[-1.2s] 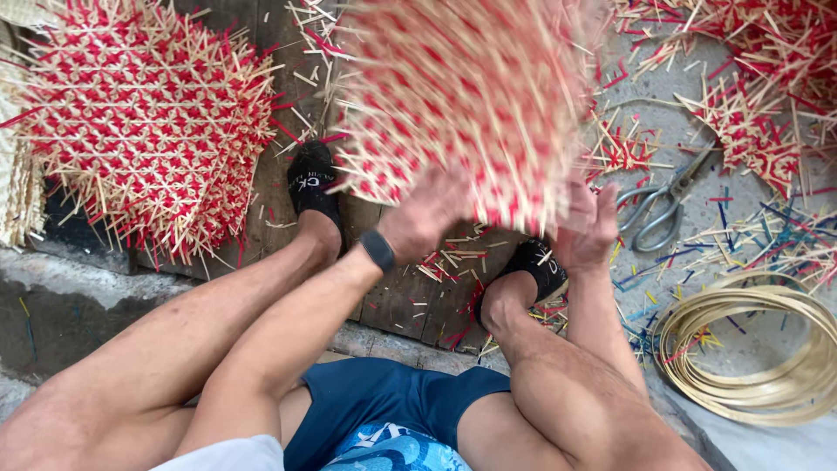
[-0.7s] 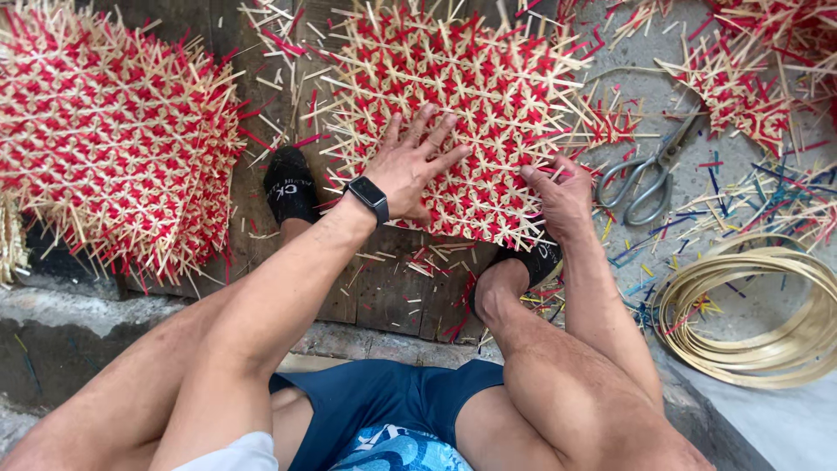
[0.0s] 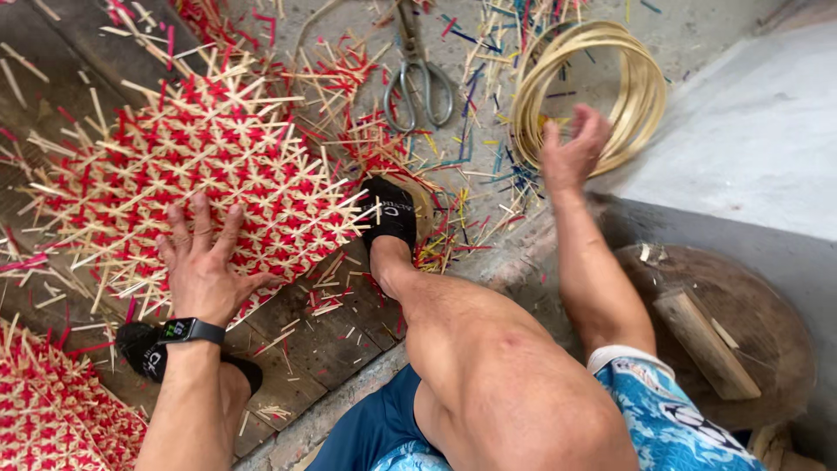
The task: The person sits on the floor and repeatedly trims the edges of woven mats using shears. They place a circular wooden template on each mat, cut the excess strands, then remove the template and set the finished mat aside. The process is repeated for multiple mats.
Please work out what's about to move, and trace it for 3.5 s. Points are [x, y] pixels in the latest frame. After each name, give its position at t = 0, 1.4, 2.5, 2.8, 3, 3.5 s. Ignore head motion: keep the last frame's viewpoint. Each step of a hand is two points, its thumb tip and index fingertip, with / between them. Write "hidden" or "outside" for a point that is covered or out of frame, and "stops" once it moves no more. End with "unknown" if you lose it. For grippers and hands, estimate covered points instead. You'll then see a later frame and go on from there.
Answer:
thin bamboo hoop: hidden [604, 32] [488, 106] [485, 103] [480, 83] [352, 242]
left hand: [273, 282]/[241, 207] [269, 281]/[233, 205] [274, 278]/[235, 201] [276, 279]/[237, 203] [262, 215]/[185, 150] [21, 146]/[187, 199]
right hand: [550, 125]/[576, 108] [486, 100]/[513, 75] [507, 49]/[525, 22] [460, 19]/[464, 7] [435, 4]/outside [173, 214]/[157, 213]

